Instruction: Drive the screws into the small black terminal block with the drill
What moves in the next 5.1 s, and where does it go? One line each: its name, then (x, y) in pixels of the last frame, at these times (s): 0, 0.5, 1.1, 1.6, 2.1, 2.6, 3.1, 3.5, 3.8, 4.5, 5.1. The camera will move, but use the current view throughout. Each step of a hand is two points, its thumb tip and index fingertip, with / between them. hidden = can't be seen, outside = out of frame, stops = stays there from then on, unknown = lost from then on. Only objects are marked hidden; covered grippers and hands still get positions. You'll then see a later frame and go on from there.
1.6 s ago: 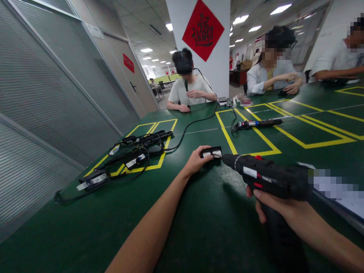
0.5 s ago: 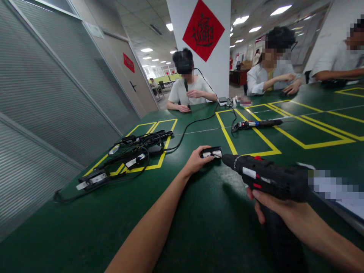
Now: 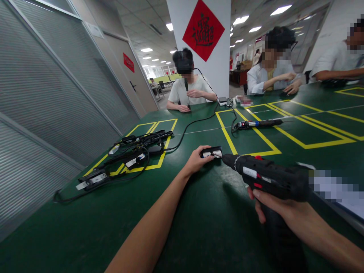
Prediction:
right hand: (255, 191)/(252, 203) (257, 189)/(250, 195) (256, 188)/(250, 195) (257, 187)/(248, 192) (257, 187)/(248, 191) (257, 188)/(251, 195) (257, 188)/(252, 196) (256, 190)/(256, 207) (256, 189)/(251, 201) (256, 189)/(249, 196) (255, 188)/(249, 193)

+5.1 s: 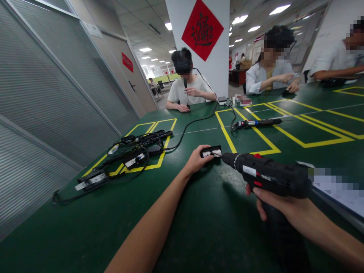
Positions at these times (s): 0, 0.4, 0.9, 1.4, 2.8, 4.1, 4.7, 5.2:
right hand: (255, 186)/(249, 192) (254, 188)/(259, 209) (256, 187)/(248, 190) (255, 186)/(248, 191) (257, 193)/(263, 216) (258, 192)/(254, 203) (255, 194)/(250, 206) (254, 193)/(250, 207)

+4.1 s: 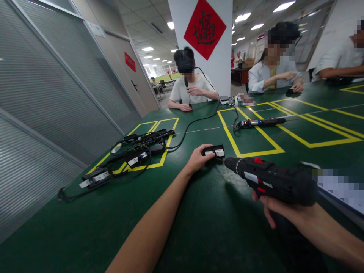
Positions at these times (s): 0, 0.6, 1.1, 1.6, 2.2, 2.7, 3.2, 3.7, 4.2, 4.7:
right hand: (263, 193)/(258, 203) (259, 194)/(254, 206) (258, 193)/(254, 208) (258, 194)/(249, 194) (257, 194)/(263, 219) (257, 194)/(254, 211) (258, 193)/(253, 206) (260, 193)/(254, 206) (258, 192)/(256, 212) (259, 191)/(254, 206)

